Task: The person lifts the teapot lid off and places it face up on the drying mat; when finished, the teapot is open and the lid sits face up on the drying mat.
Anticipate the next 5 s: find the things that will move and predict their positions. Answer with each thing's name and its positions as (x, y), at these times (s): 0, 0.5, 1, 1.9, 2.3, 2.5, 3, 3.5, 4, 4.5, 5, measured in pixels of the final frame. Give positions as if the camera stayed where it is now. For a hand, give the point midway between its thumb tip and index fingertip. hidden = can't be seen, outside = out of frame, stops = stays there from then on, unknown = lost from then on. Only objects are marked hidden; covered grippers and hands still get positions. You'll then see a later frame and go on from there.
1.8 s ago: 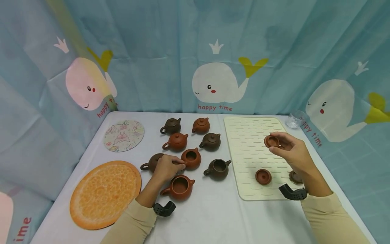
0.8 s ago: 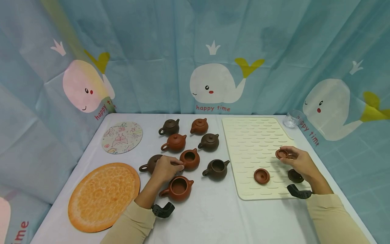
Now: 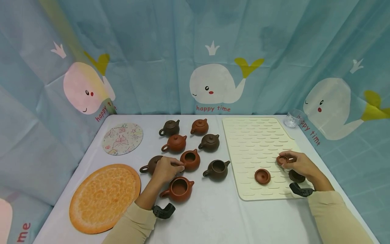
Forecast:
left hand: (179, 167) (179, 168) (179, 168) (166, 155) (155, 151) (152, 151) (143, 152) (138, 157) (139, 163) (140, 167) (141, 167)
right hand: (278, 161) (277, 162) (278, 157) (282, 148) (278, 145) (275, 144) (269, 143) (261, 141) (249, 138) (232, 137) (213, 137)

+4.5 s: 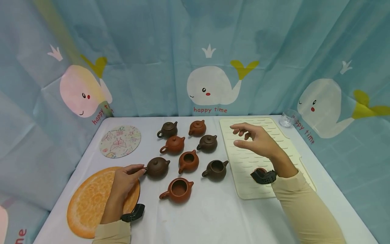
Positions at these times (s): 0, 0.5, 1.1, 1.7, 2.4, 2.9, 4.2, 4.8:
right hand: (230, 136) (212, 137) (189, 144) (167, 150) (154, 157) (149, 161) (149, 164) (152, 159)

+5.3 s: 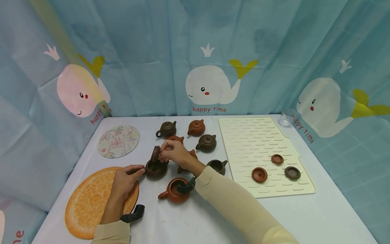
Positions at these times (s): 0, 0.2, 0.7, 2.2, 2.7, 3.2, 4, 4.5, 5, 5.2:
dark brown clay teapot lid: (155, 154) (155, 153) (158, 150) (196, 143) (214, 143) (225, 145) (242, 148) (248, 152) (248, 156) (247, 158)
right hand: (156, 154) (153, 148) (156, 146) (192, 145) (210, 146) (223, 147) (239, 149) (244, 154) (245, 157) (244, 158)

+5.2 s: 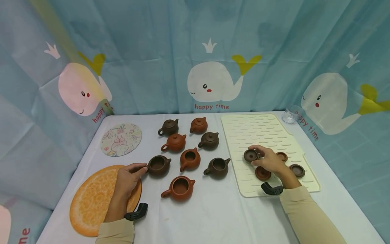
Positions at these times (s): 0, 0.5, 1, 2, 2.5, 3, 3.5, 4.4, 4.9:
left hand: (141, 167) (141, 167) (142, 167) (137, 162) (141, 154) (152, 142) (169, 138) (192, 134) (197, 139)
right hand: (247, 156) (246, 158) (245, 158) (255, 144) (255, 138) (248, 133) (236, 128) (219, 127) (210, 131)

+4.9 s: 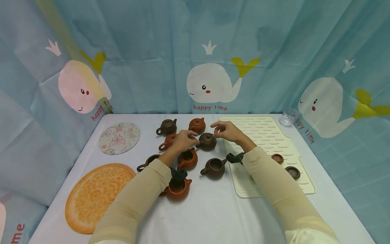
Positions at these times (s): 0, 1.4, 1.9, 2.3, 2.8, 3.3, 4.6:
small dark brown clay teapot lid: (207, 138) (207, 137) (209, 134) (211, 131) (215, 130) (216, 132) (246, 128)
right hand: (208, 131) (204, 135) (207, 132) (211, 132) (212, 126) (213, 131) (243, 129)

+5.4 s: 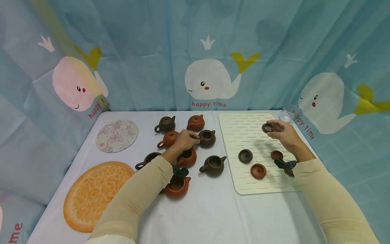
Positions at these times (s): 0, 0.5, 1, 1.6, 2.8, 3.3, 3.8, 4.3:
small dark brown clay teapot lid: (268, 128) (269, 132) (269, 135) (268, 139) stops
right hand: (264, 128) (266, 131) (265, 134) (265, 139) stops

